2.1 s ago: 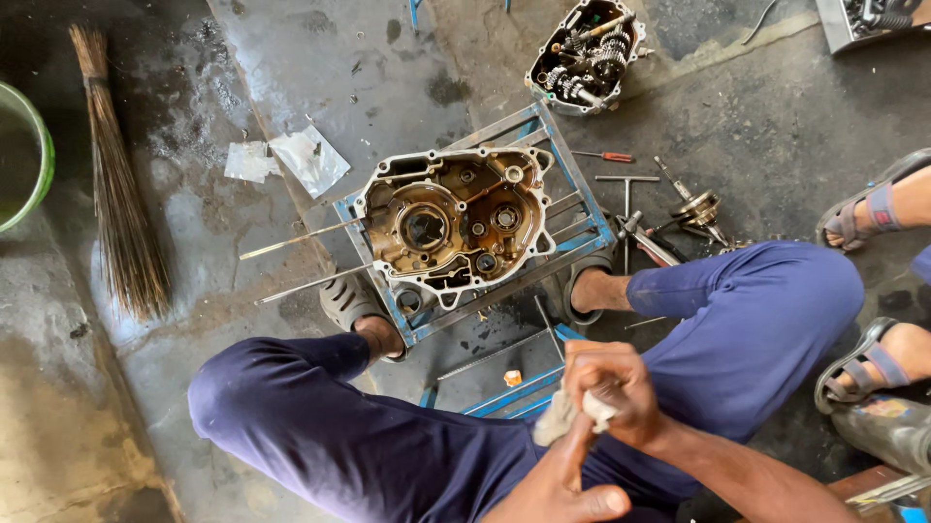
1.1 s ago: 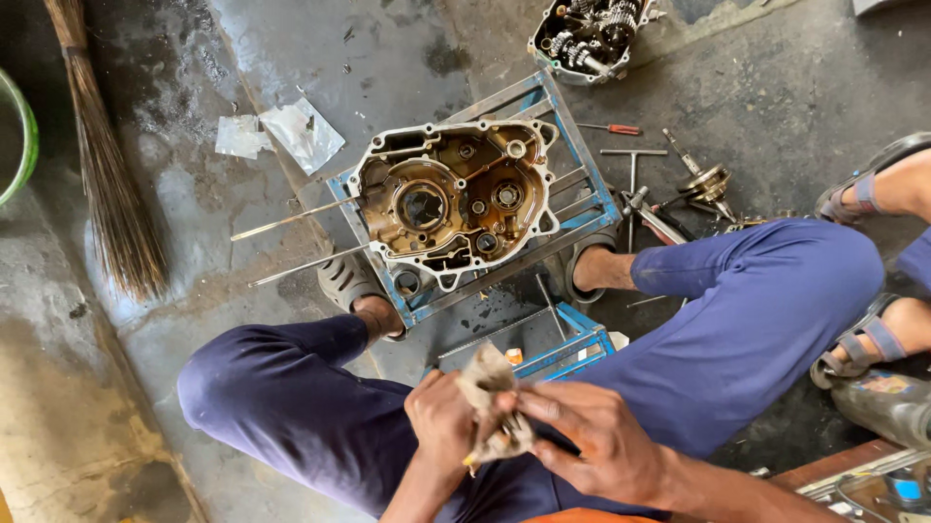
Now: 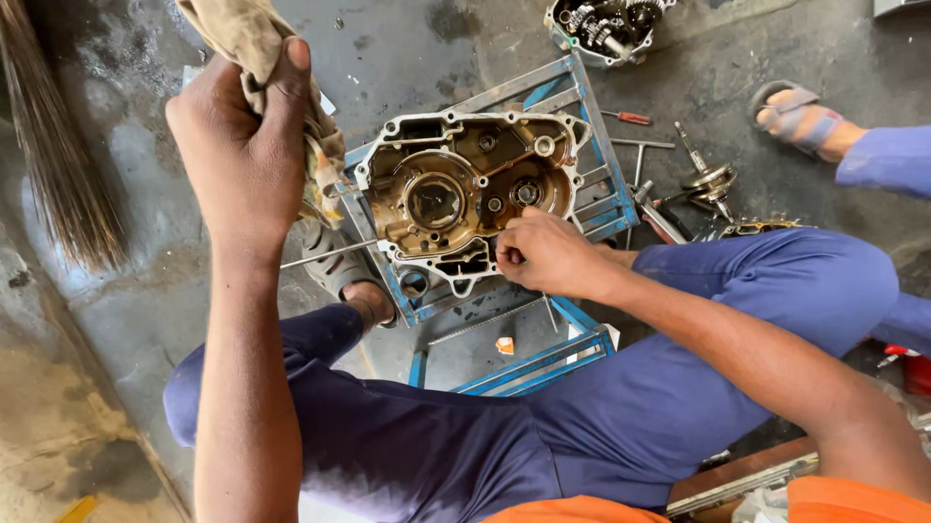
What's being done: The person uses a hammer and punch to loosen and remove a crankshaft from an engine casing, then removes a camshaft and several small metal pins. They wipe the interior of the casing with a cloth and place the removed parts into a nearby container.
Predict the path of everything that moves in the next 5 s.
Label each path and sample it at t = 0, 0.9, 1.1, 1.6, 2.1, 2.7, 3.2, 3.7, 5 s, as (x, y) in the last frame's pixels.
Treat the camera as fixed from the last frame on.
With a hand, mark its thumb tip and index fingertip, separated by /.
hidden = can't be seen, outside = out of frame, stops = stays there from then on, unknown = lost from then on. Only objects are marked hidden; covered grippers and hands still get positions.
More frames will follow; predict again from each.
dirty beige cloth rag: (269, 73) (282, 78) (279, 74) (276, 82) (284, 93) (289, 90) (302, 81) (292, 81) (282, 75)
left hand: (295, 54)/(288, 96) (309, 63)/(307, 103) (307, 64)/(307, 103) (304, 73)/(304, 112) (306, 78)/(301, 108) (317, 85)/(302, 115) (330, 72)/(315, 99) (322, 72)/(303, 101) (309, 72)/(297, 101)
right hand: (505, 267)/(510, 262) (646, 154)/(643, 157) (729, 106)/(723, 109) (676, 133)/(663, 121) (668, 185)/(667, 170) (660, 121)/(674, 92) (498, 128)/(509, 114) (499, 113)/(508, 115) (652, 203)/(656, 195)

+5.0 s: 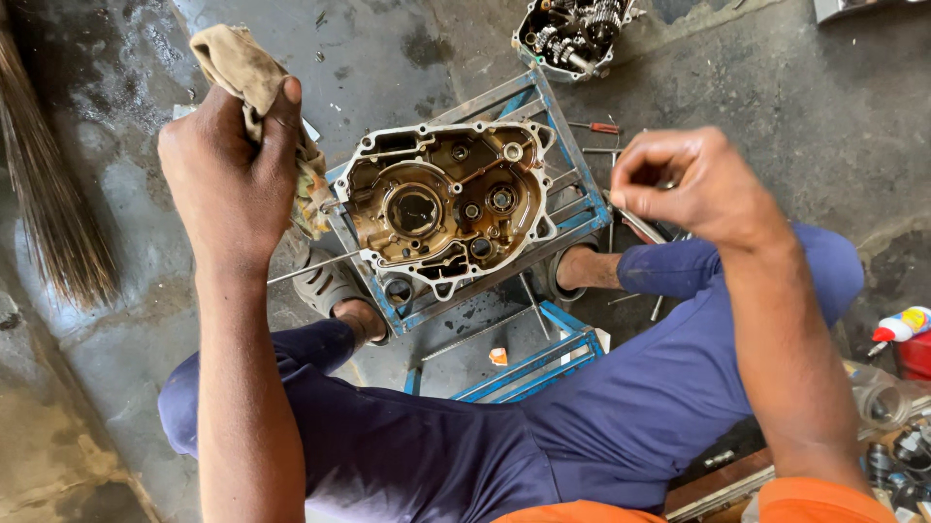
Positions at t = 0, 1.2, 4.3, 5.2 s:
dirty beige cloth rag: (259, 94) (583, 247) (642, 201) (575, 216)
left hand: (285, 90)/(275, 118) (586, 328)/(576, 240) (561, 406)/(566, 427) (615, 494)/(637, 503)
right hand: (621, 197)/(624, 190) (588, 189)/(554, 195) (636, 162)/(615, 153) (581, 200)/(555, 187)

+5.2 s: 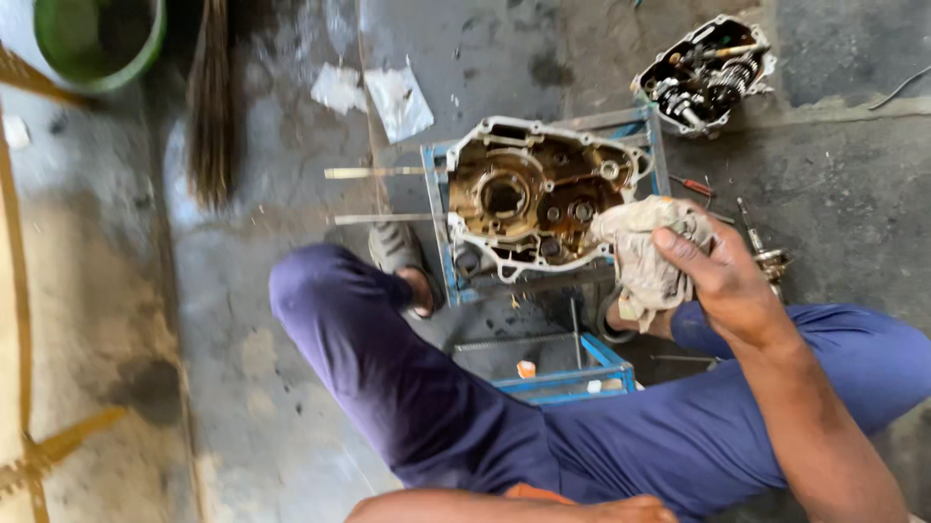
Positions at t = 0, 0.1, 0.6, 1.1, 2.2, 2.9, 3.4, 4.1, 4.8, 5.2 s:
dirty beige cloth rag: (647, 250) (650, 245) (644, 237) (643, 239) (638, 243) (636, 241) (630, 243) stops
left hand: (612, 504)/(632, 517) (600, 508)/(624, 522) (459, 153)/(452, 146) (446, 184)/(435, 176) (463, 164)/(465, 153) (481, 148)/(476, 146) (477, 150)/(474, 152) (470, 103)/(462, 115) (515, 163)/(501, 155) (510, 161)/(508, 153)
right hand: (659, 235)/(636, 219) (661, 235)/(639, 217) (650, 224)/(634, 209) (649, 226)/(633, 214) (639, 234)/(627, 223) (639, 232)/(626, 218) (630, 234)/(621, 224) (636, 232)/(625, 217) (626, 231)/(615, 220) (626, 235)/(616, 221)

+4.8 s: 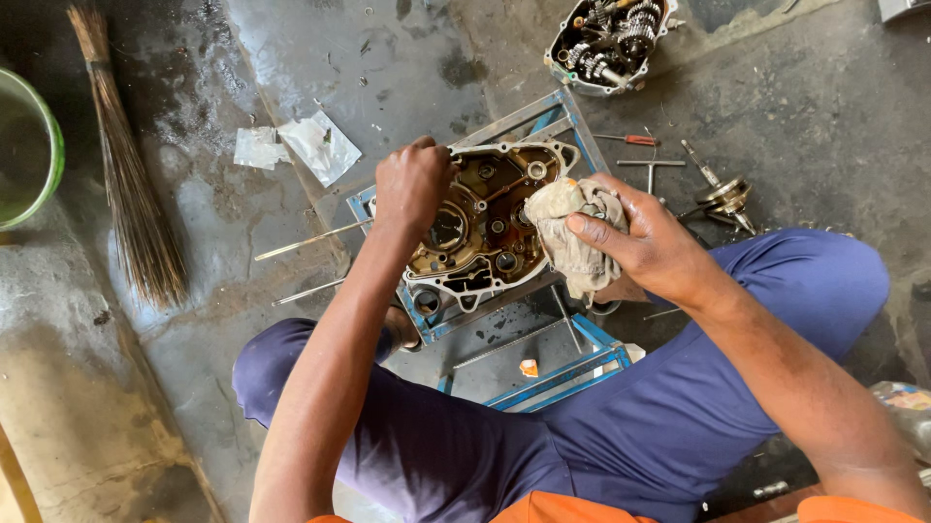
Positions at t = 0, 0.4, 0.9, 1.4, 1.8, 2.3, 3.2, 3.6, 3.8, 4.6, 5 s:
dirty beige cloth rag: (575, 230) (577, 233) (590, 229) (598, 226) (600, 226) (594, 227) (607, 221) (611, 218) (613, 215) (577, 229) (560, 173)
left hand: (452, 173)/(437, 169) (447, 172)/(442, 165) (345, 131)/(294, 69) (414, 211)/(417, 188) (471, 276)/(464, 268) (478, 287)/(478, 286) (304, 174)/(319, 191) (438, 259)/(442, 255) (474, 274)/(464, 273) (512, 256)/(499, 210) (475, 214)/(492, 201)
right hand: (572, 223)/(559, 212) (572, 228)/(560, 213) (586, 221)/(574, 207) (594, 216)/(581, 201) (593, 215)/(585, 206) (589, 221)/(579, 210) (603, 212)/(591, 196) (608, 208)/(598, 194) (608, 206)/(597, 194) (580, 210)/(559, 202) (616, 175)/(608, 148)

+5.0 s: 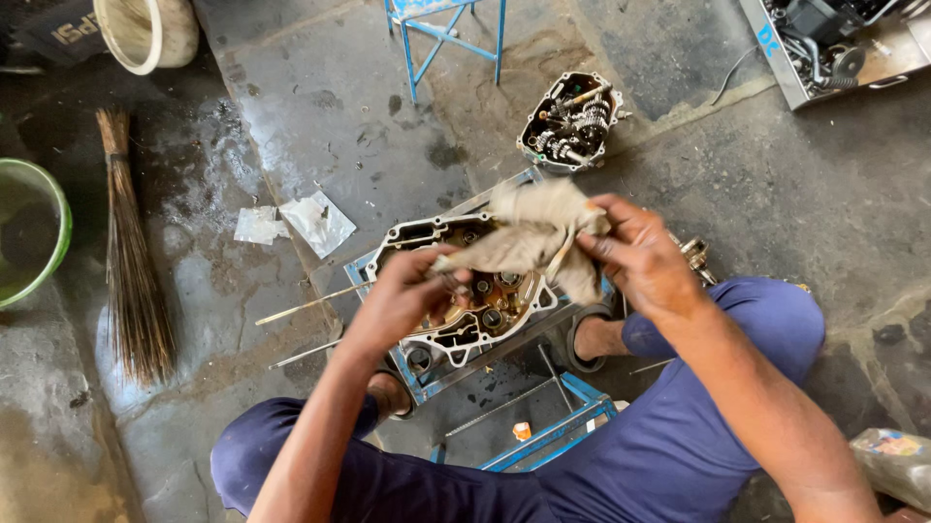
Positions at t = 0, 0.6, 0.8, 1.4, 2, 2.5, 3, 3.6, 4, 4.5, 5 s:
dirty beige cloth rag: (535, 235) (278, 187) (267, 230) (266, 222) (280, 215) (255, 222) (257, 223) (258, 223) (254, 220) (264, 212) (244, 218)
left hand: (462, 274)/(477, 262) (232, 242)/(252, 220) (162, 234)/(184, 198) (173, 232)/(193, 197) (198, 218)/(215, 189) (173, 229)/(192, 197) (177, 231)/(195, 200) (170, 233)/(191, 197) (157, 230)/(181, 191) (170, 223)/(192, 182) (143, 236)/(166, 195)
right hand: (583, 235)/(574, 213) (579, 209)/(585, 202) (530, 192)/(535, 185) (507, 207)/(506, 206) (476, 177)/(480, 185) (488, 182)/(484, 163) (482, 209)/(483, 208) (507, 151)/(515, 129) (535, 201)/(533, 191) (547, 220)/(533, 213) (539, 215)/(530, 198)

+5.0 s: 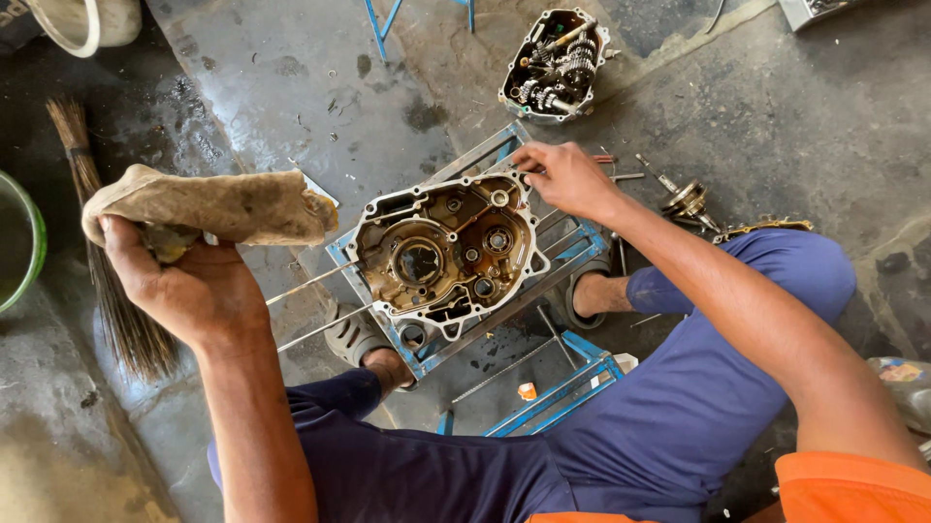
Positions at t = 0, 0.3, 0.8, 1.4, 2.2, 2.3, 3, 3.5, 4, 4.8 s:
dirty beige cloth rag: (211, 206) (215, 207) (423, 193) (489, 189) (430, 245) (425, 263) (486, 256) (416, 205) (492, 236) (455, 258)
left hand: (102, 236)/(121, 190) (107, 236)/(127, 190) (390, 230)/(404, 185) (480, 228)/(457, 198) (435, 252)/(424, 239) (406, 264)/(406, 240) (476, 257)/(501, 277) (389, 211)/(452, 209) (493, 270)/(522, 241) (427, 228)/(466, 217)
right hand: (527, 172)/(517, 154) (517, 178)/(512, 150) (519, 197)/(466, 164) (519, 109)/(489, 133) (448, 284)/(426, 241) (465, 263)/(443, 243) (471, 379)/(497, 343) (454, 317)/(437, 273) (491, 204)/(508, 226) (450, 219)/(444, 198)

